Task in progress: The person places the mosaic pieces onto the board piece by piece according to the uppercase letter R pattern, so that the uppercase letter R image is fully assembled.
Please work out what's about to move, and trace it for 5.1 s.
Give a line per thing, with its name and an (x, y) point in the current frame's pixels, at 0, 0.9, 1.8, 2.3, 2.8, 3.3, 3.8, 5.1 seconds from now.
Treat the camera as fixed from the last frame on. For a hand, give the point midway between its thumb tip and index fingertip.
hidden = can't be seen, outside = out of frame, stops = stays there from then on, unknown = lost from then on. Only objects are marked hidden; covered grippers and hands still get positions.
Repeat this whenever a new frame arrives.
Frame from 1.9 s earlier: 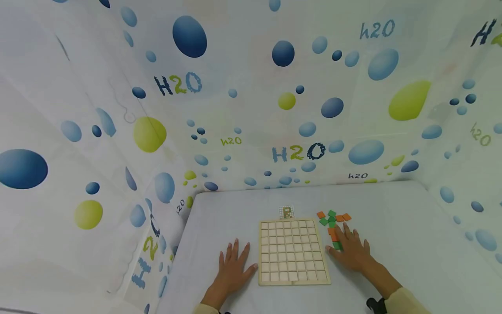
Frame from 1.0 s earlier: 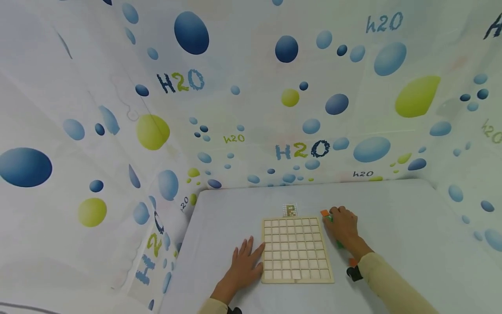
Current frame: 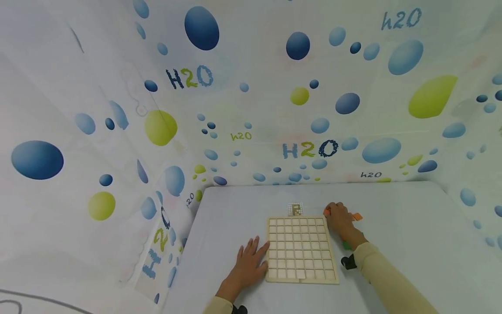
orange square tile: (326, 213) (301, 217) (288, 229) stops
right hand: (321, 212) (293, 217) (281, 231) (281, 232) (292, 230) (325, 221) stops

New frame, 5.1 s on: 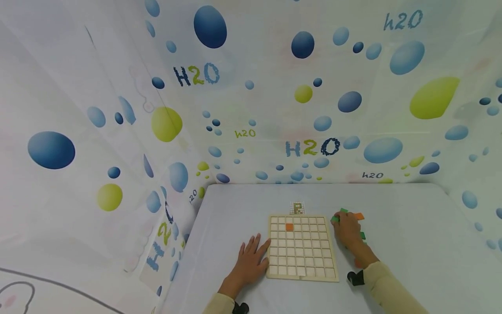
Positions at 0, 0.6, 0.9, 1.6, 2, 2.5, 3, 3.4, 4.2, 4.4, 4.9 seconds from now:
green square tile: (335, 220) (325, 218) (308, 221) (300, 225) stops
right hand: (328, 219) (317, 216) (300, 221) (290, 229) (290, 230) (291, 230) (292, 230) (317, 215) (347, 219) stops

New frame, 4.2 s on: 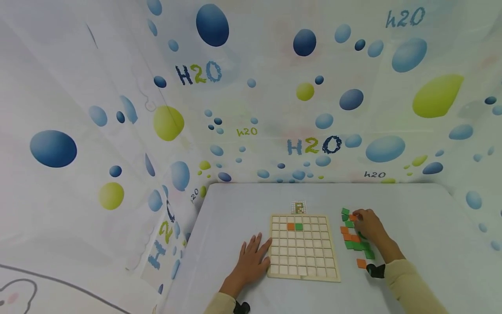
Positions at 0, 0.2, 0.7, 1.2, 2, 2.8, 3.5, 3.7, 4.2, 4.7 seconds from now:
orange square tile: (353, 218) (353, 218) (352, 219) (352, 220) (348, 222) (320, 221) (308, 226) stops
right hand: (349, 219) (349, 219) (348, 219) (346, 221) (340, 222) (312, 219) (301, 225) stops

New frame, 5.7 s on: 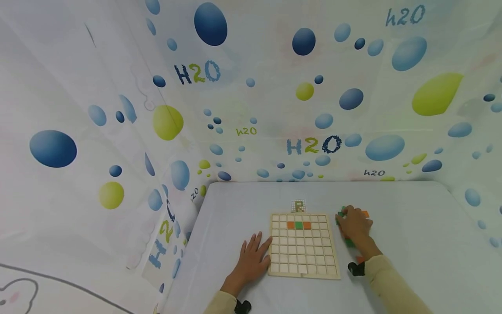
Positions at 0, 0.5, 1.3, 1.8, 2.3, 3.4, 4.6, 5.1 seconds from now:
green quarter-circle tile: (340, 215) (340, 213) (338, 214) (336, 214) (330, 215) (317, 223) stops
right hand: (335, 214) (333, 213) (331, 214) (328, 215) (322, 216) (308, 224) (308, 228) (313, 224)

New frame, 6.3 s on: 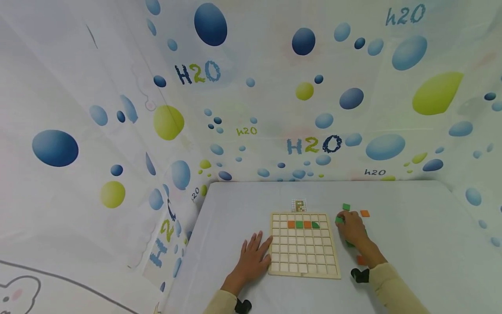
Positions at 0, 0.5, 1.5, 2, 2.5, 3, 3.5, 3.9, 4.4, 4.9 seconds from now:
green square tile: (339, 220) (338, 219) (336, 222) (334, 221) (322, 220) (308, 225) (298, 228) (292, 231) stops
right hand: (332, 220) (331, 219) (329, 222) (326, 220) (313, 219) (299, 224) (290, 228) (285, 232) stops

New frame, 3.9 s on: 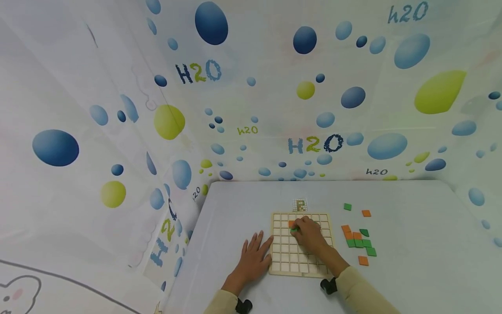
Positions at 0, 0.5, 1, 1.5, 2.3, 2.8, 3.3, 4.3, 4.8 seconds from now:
right hand: (286, 232) (285, 233) (285, 235) (287, 235) (345, 233) (354, 233) (354, 233) (338, 242) (336, 242)

